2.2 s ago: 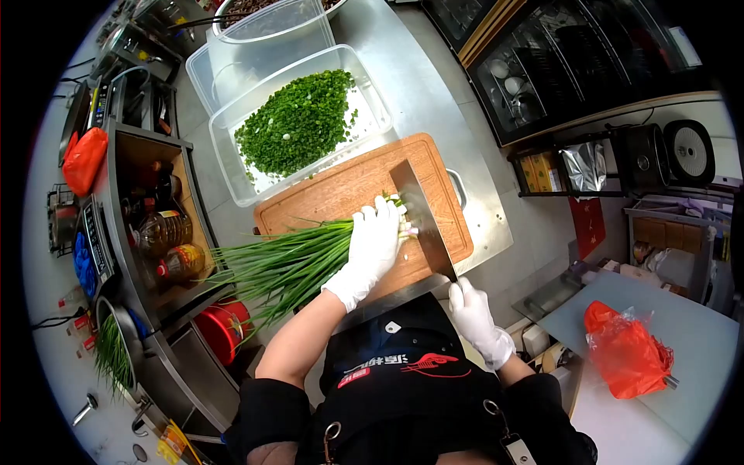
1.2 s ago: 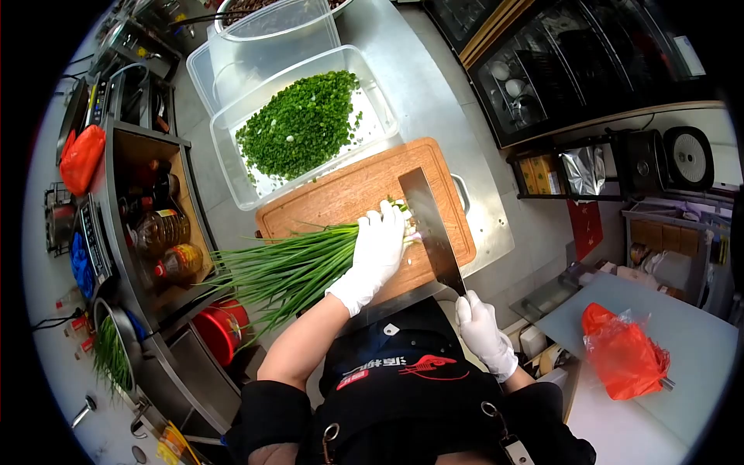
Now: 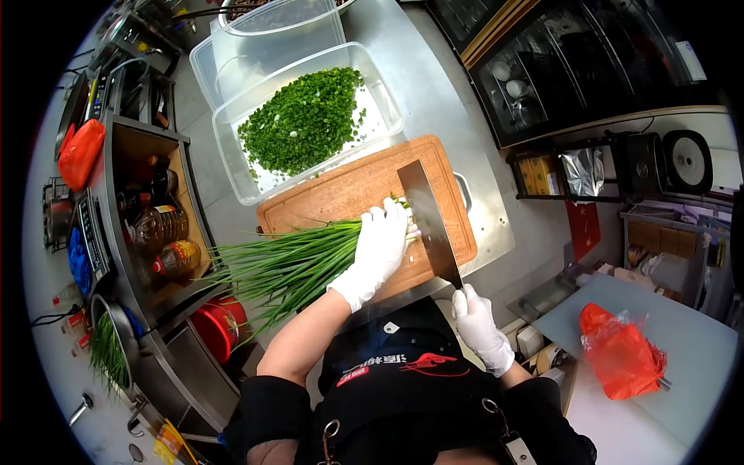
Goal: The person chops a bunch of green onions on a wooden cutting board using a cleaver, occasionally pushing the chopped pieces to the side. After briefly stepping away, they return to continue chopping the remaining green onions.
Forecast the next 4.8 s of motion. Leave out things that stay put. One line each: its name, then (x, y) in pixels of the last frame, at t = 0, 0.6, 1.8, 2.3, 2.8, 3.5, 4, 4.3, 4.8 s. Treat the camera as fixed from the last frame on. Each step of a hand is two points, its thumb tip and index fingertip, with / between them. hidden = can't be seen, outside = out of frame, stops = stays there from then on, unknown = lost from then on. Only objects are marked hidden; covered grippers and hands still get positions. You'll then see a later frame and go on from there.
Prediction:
steel cleaver: (430, 226) (423, 202) (410, 203) (421, 213) (415, 222) (416, 201) (417, 219) (423, 234) (407, 209)
left hand: (402, 235)/(396, 203) (402, 235)/(398, 204) (401, 232)/(396, 204) (401, 240)/(392, 207) (400, 236)/(392, 211) (396, 255)/(385, 204) stops
right hand: (456, 292)/(457, 294) (444, 265)/(444, 274) (433, 265)/(438, 270) (449, 286)/(450, 290) (439, 289)/(444, 291) (440, 268)/(443, 275) (444, 292)/(448, 295) (450, 300)/(451, 302) (431, 272)/(435, 277)

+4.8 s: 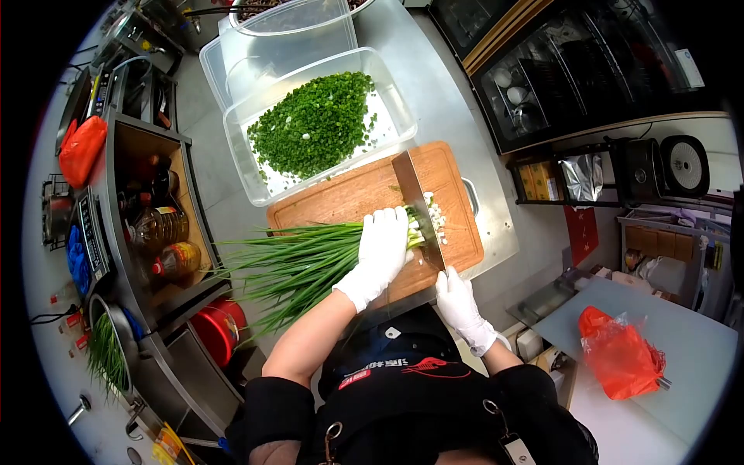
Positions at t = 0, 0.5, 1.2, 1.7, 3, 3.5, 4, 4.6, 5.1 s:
steel cleaver: (418, 213) (431, 222) (417, 215) (431, 216) (426, 214) (426, 228) (413, 220) (418, 224) (420, 223)
right hand: (442, 275)/(445, 279) (459, 292)/(459, 297) (439, 278)/(441, 281) (458, 289)/(459, 297) (448, 278)/(448, 287) (454, 296)/(456, 297) (438, 280)/(442, 283) (448, 293)/(450, 296) (448, 292)/(450, 293)

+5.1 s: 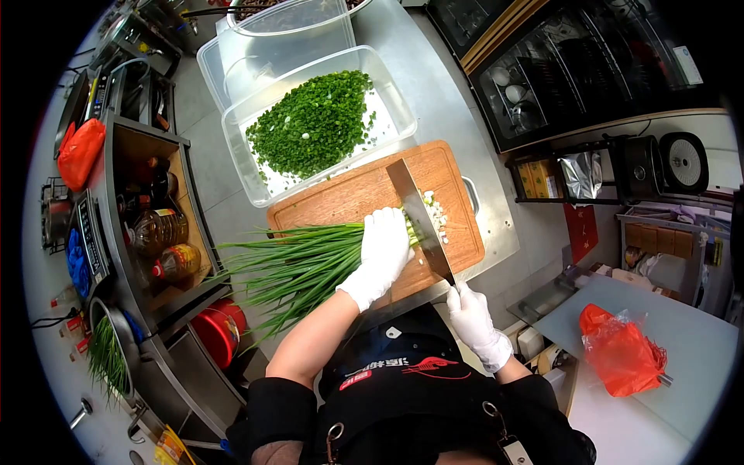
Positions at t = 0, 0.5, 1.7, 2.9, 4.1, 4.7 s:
steel cleaver: (421, 222) (420, 228) (416, 228) (421, 236) (421, 234) (415, 207)
right hand: (450, 290)/(452, 291) (446, 290)/(450, 296) (445, 295)/(448, 301) (448, 297)/(450, 301) (451, 299)/(453, 304) (439, 270)/(438, 278)

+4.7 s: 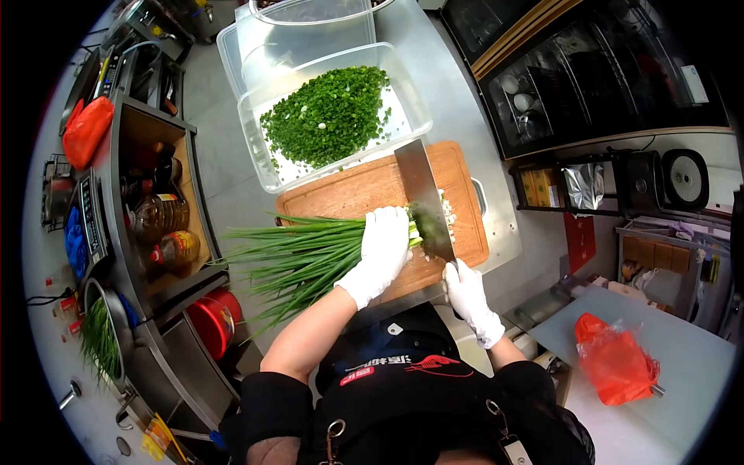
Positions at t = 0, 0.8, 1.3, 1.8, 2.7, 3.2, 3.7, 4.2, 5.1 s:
steel cleaver: (425, 203) (415, 209) (423, 216) (411, 210) (428, 211) (433, 218) (431, 221) (421, 208) (423, 216)
right hand: (446, 266)/(445, 274) (438, 269)/(440, 273) (451, 284)/(453, 288) (432, 271)/(436, 278) (457, 278)/(458, 282) (463, 281)/(465, 285) (462, 286)/(463, 286) (443, 264)/(446, 270) (450, 277)/(452, 281)

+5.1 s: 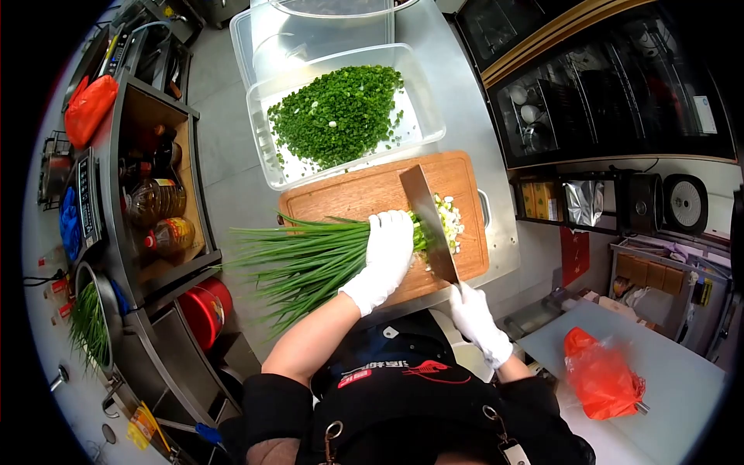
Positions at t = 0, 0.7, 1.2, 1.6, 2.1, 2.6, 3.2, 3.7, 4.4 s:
steel cleaver: (429, 224) (432, 226) (427, 209) (431, 224) (423, 208) (426, 221) (428, 234) (427, 219) (413, 213)
right hand: (452, 288)/(452, 292) (455, 294)/(455, 299) (444, 273)/(443, 285) (451, 292)/(452, 298) (440, 268)/(440, 277) (449, 289)/(452, 293) (452, 300)/(452, 307) (448, 282)/(445, 290) (437, 274)/(438, 280)

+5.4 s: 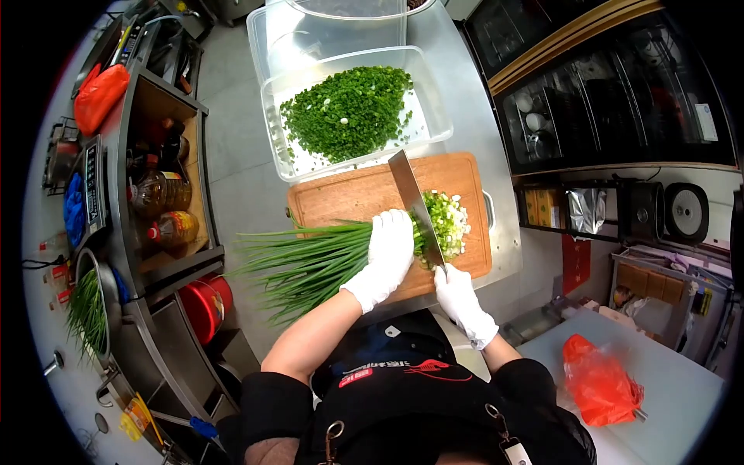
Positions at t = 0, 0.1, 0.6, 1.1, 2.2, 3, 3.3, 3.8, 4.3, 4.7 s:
steel cleaver: (416, 209) (426, 210) (428, 220) (416, 208) (438, 219) (436, 213) (436, 220) (425, 210) (434, 223) (422, 212)
left hand: (402, 241)/(399, 217) (402, 242)/(400, 218) (403, 242)/(400, 218) (402, 244)/(400, 219) (410, 255)/(404, 212) (412, 252)/(405, 220) stops
right hand: (437, 270)/(439, 275) (442, 270)/(442, 277) (452, 286)/(452, 291) (435, 268)/(437, 274) (460, 283)/(463, 289) (458, 277)/(455, 286) (460, 286)/(459, 290) (444, 269)/(445, 276) (458, 289)/(459, 293) (442, 271)/(444, 279)

